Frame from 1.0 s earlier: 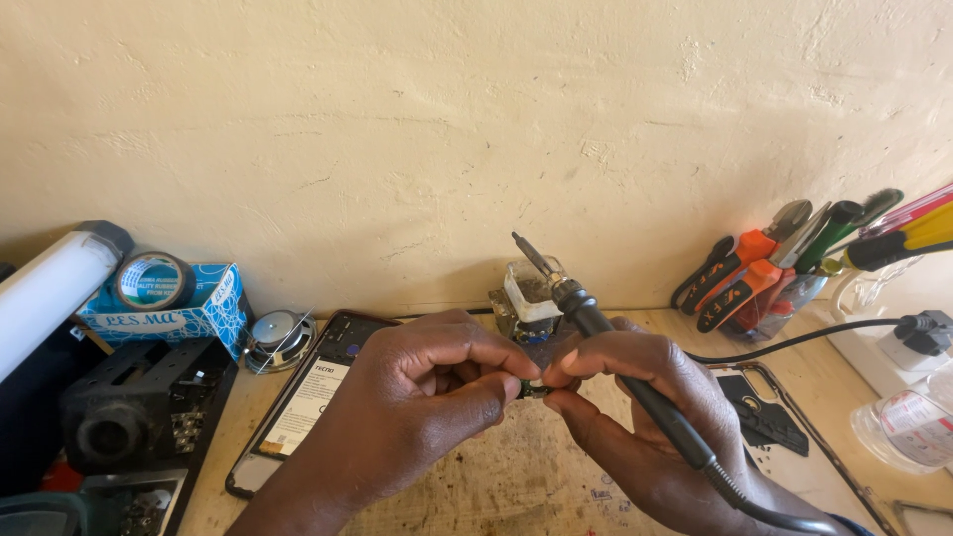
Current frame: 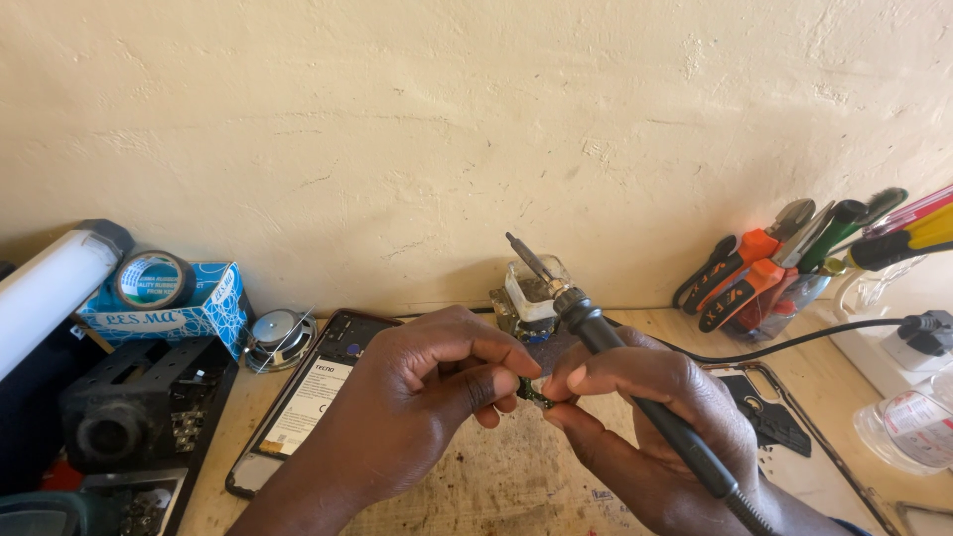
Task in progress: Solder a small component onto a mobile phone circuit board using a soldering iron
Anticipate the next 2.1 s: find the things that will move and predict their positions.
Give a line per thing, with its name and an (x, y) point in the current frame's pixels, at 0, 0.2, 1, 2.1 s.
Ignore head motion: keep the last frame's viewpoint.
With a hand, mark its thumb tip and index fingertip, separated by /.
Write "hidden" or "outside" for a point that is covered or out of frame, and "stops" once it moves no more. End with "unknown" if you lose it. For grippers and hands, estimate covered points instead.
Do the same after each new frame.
black-handled soldering iron: (599, 335) (597, 335) (610, 312) (642, 298)
small green circuit board: (533, 393) (532, 395) (526, 425) (540, 491)
left hand: (515, 375)/(534, 375) (513, 374)/(535, 376) (486, 406)/(528, 413) (527, 478)/(531, 476)
right hand: (558, 423)/(580, 382) (559, 421)/(582, 385) (597, 380)/(588, 352) (596, 314)/(611, 324)

